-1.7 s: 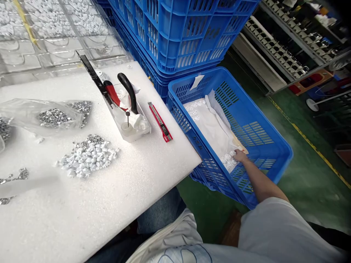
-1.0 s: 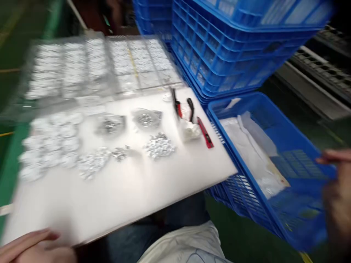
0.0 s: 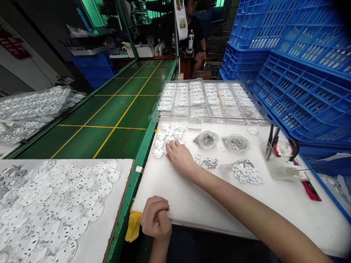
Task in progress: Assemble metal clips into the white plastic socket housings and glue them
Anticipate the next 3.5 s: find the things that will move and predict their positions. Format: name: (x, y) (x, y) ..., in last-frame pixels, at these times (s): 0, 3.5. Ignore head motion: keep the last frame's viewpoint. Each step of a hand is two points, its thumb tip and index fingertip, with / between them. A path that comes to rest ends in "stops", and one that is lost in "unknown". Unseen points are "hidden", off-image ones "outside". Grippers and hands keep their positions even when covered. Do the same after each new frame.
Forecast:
stack of white round socket housings: (167, 150) (187, 182)
left hand: (159, 202)/(169, 208) (194, 189)/(181, 173)
right hand: (166, 155)/(166, 148) outside/(315, 233)

